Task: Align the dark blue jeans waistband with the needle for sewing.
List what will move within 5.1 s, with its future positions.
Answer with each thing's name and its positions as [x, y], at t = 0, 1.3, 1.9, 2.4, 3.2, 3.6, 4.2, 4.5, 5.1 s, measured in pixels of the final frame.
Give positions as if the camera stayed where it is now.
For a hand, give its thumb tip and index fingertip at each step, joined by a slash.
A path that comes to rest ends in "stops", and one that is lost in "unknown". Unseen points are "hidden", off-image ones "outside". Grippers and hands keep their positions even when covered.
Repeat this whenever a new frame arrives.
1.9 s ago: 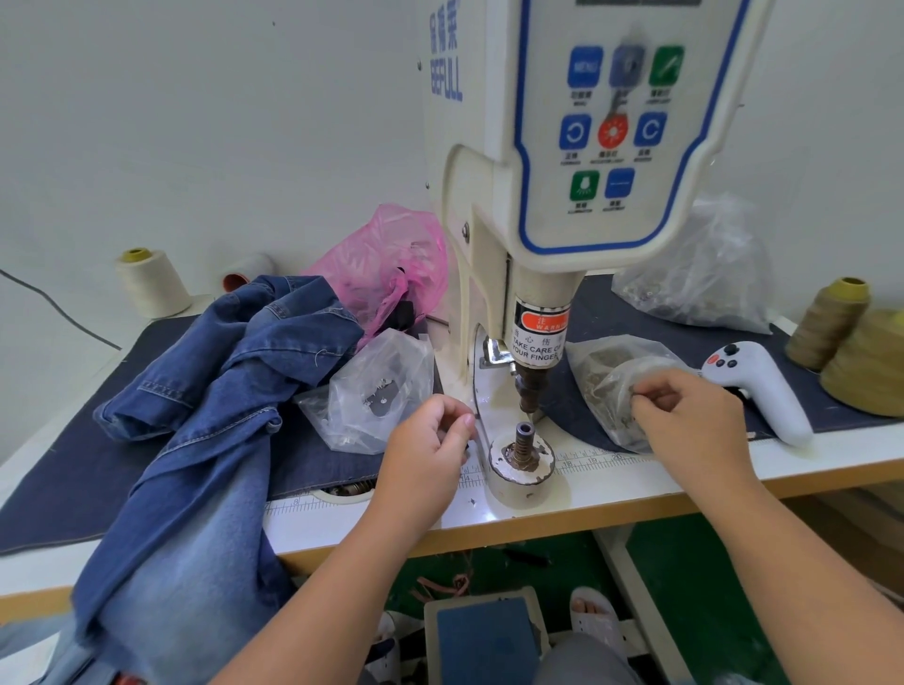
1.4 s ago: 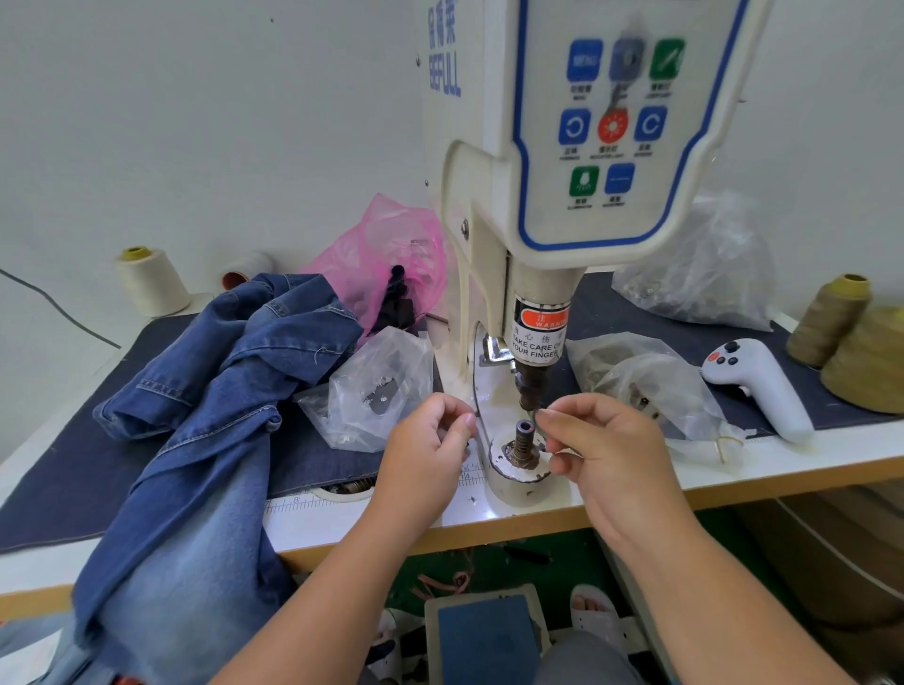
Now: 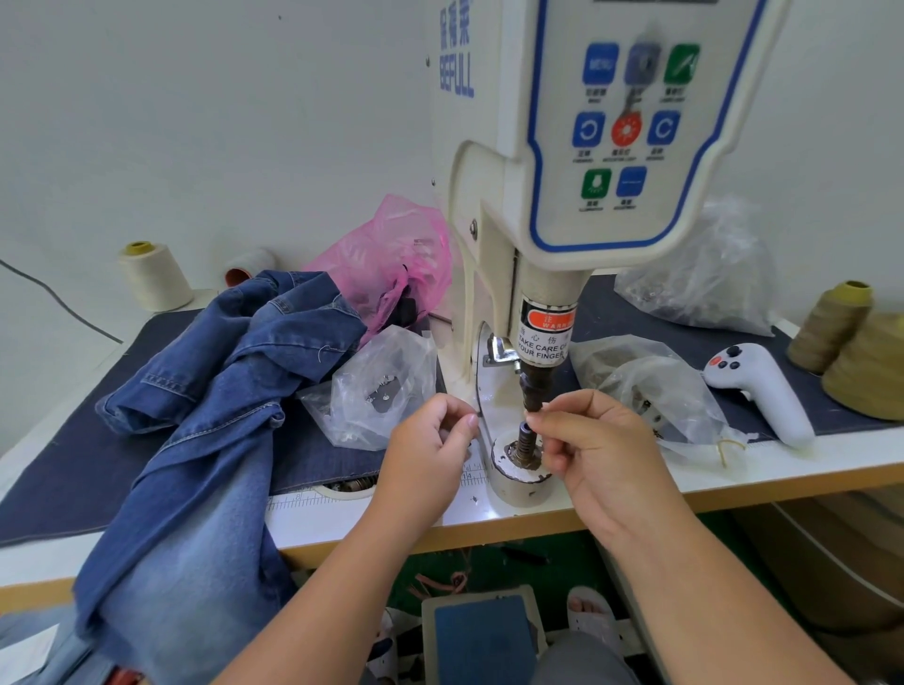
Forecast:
dark blue jeans: [215, 441] [215, 441] [215, 441] [215, 441] [247, 427] [202, 440] outside outside outside
left hand: [470, 414]/[479, 423] [513, 407]/[508, 382] [522, 413]/[510, 373] [507, 411]/[519, 391] [307, 382]/[275, 367] [255, 320]/[226, 287] [544, 549]/[464, 477] [487, 540]/[473, 480] [478, 624]/[410, 577]
right hand: [521, 423]/[543, 413] [595, 437]/[596, 432] [588, 448]/[593, 440] [590, 451]/[594, 443] [550, 468]/[552, 471] [479, 450]/[468, 467] [530, 540]/[502, 473] [494, 573]/[479, 470] [558, 600]/[488, 495]

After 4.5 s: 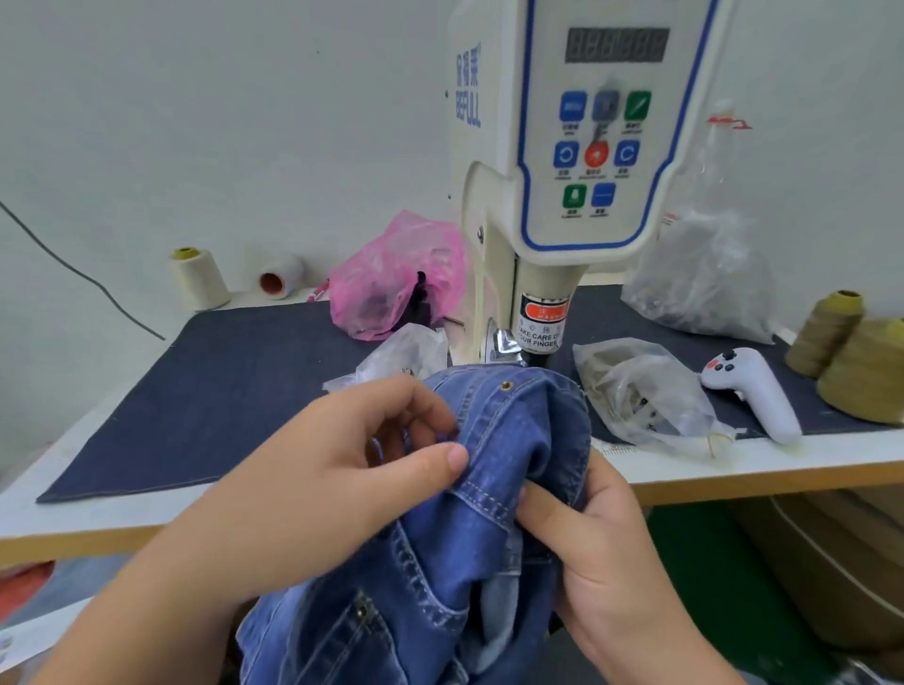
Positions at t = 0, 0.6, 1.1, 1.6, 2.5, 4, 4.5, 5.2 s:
dark blue jeans: [452, 537] [484, 534] [491, 558] [477, 544] [524, 559] [499, 472] [501, 475] [498, 479]
left hand: [476, 457]/[471, 430] [466, 509]/[418, 477] [471, 504]/[423, 480] [502, 467]/[519, 425] [554, 524]/[588, 505] [513, 406]/[530, 393] [506, 414]/[525, 400] [507, 413]/[524, 396]
right hand: [483, 495]/[478, 430] [529, 507]/[486, 456] [532, 561]/[509, 540] [552, 557]/[548, 435] [580, 529]/[529, 494] [558, 416]/[556, 378] [552, 421]/[552, 385] [552, 421]/[551, 387]

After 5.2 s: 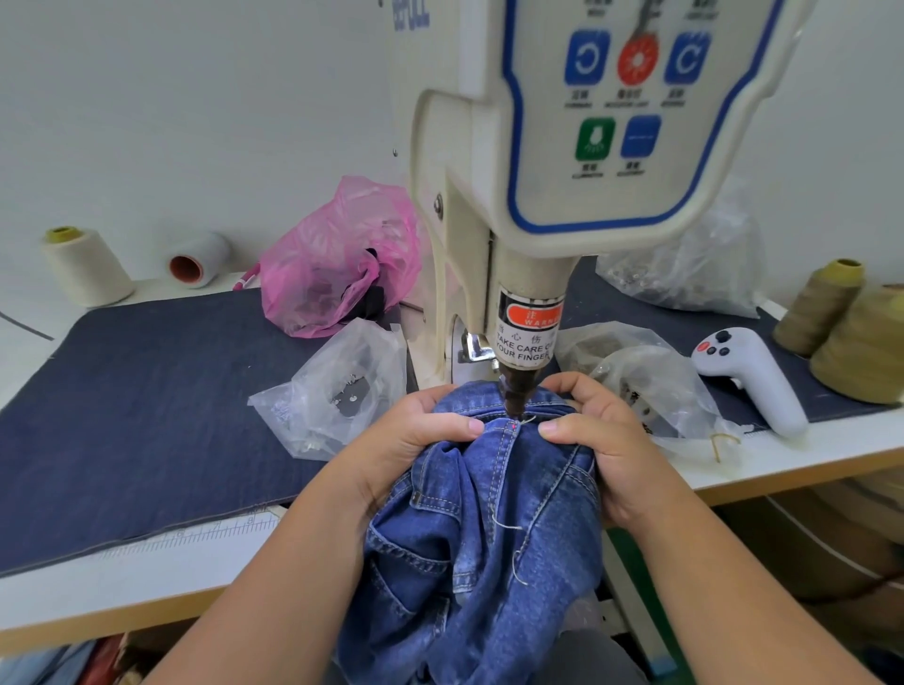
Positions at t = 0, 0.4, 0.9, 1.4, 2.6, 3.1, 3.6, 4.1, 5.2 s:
dark blue jeans: [477, 530] [479, 527] [478, 529] [481, 529] [482, 531] [482, 531] [482, 532] [480, 534] [490, 591]
small brass rivet: hidden hidden hidden hidden hidden hidden hidden [510, 428] [538, 522]
left hand: [483, 432]/[501, 405] [488, 432]/[508, 404] [489, 430]/[509, 407] [491, 430]/[509, 405] [489, 431]/[506, 406] [488, 435]/[502, 408] [485, 434]/[503, 407] [483, 436]/[504, 408] [442, 516]/[436, 496]
right hand: [538, 438]/[535, 396] [541, 442]/[536, 396] [544, 443]/[533, 396] [541, 443]/[535, 397] [547, 444]/[537, 398] [548, 442]/[537, 398] [548, 442]/[536, 396] [543, 440]/[535, 395] [572, 516]/[573, 459]

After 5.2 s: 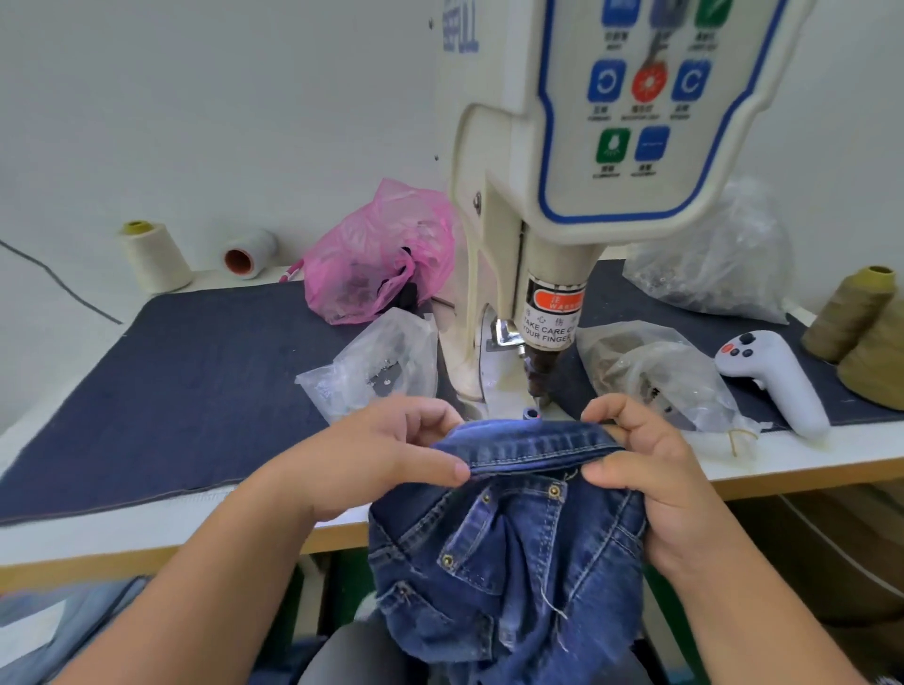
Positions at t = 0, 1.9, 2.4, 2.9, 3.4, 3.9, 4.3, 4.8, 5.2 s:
dark blue jeans: [508, 551] [197, 383] [230, 447] [227, 425] stops
left hand: [468, 479]/[463, 462] [205, 188]/[188, 165] [307, 332]/[273, 265] [381, 367]/[393, 366] [367, 374]/[376, 377] [413, 360]/[410, 381] [497, 401]/[499, 415] [519, 405]/[530, 411] [522, 405]/[533, 415]
right hand: [587, 489]/[589, 436] [442, 561]/[434, 516] [586, 513]/[582, 489] [690, 396]/[665, 387] [663, 401]/[656, 394] [646, 401]/[639, 398] [637, 394]/[635, 399] stops

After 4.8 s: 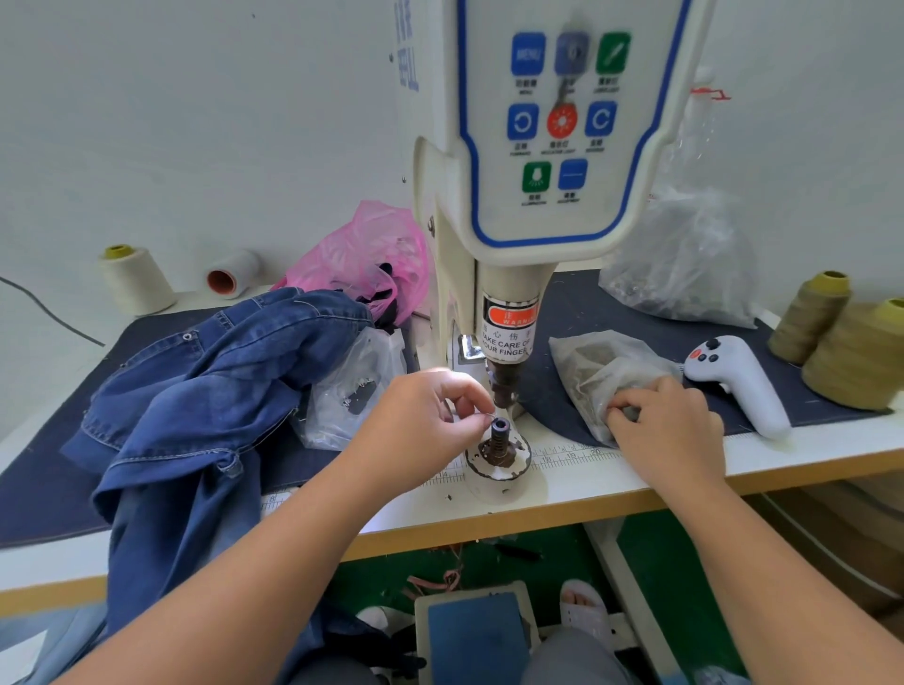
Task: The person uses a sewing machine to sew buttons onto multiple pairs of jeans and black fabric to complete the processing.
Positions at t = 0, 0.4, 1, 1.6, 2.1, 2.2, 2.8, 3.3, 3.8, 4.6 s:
left hand: [488, 416]/[496, 422] [491, 416]/[499, 425] [470, 419]/[478, 428] [437, 395]/[448, 401] [509, 432]/[510, 462] [507, 427]/[505, 463] [487, 410]/[497, 419] [479, 421]/[501, 415] [485, 432]/[507, 416] [471, 445]/[499, 417]
right hand: [612, 400]/[609, 402] [613, 400]/[611, 403] [614, 399]/[608, 402] [635, 373]/[629, 388] [510, 425]/[507, 443] [506, 429]/[502, 448] [521, 439]/[511, 437] [522, 456]/[512, 458] [515, 468]/[501, 472] [493, 478]/[475, 483]

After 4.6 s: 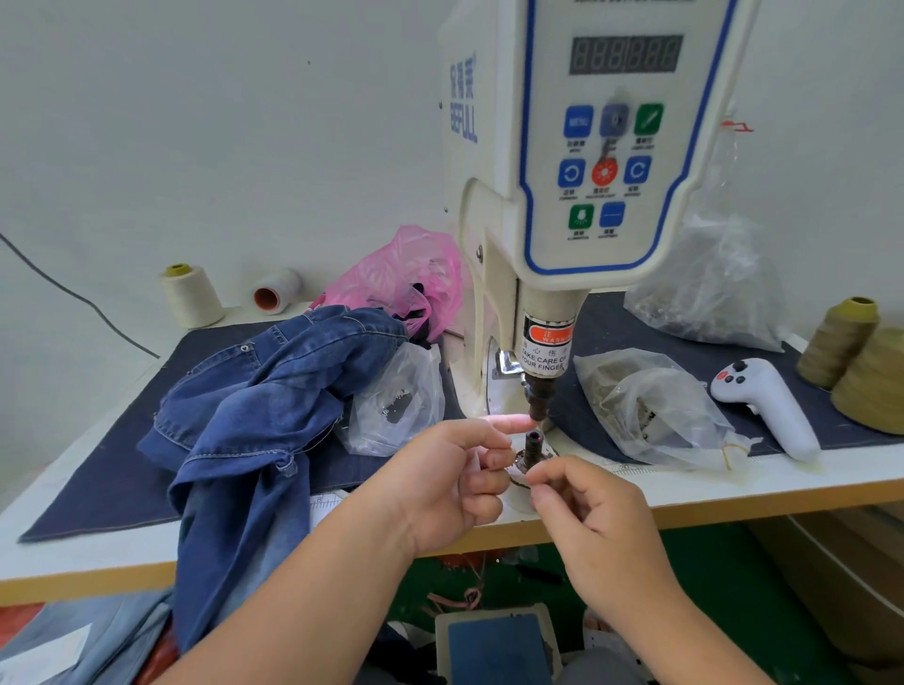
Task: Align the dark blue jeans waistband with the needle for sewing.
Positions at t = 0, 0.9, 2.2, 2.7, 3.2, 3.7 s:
dark blue jeans: [254, 452] [285, 452] [394, 495] [317, 514] [345, 529] [406, 553]
left hand: [508, 453]/[534, 429] [342, 394]/[295, 379] [303, 427]/[281, 401] [260, 469]/[295, 546] unknown
right hand: [529, 486]/[513, 489] [475, 499]/[458, 507] [469, 514]/[416, 403] [379, 492]/[330, 418] [425, 568]/[430, 382] [520, 574]/[494, 505]

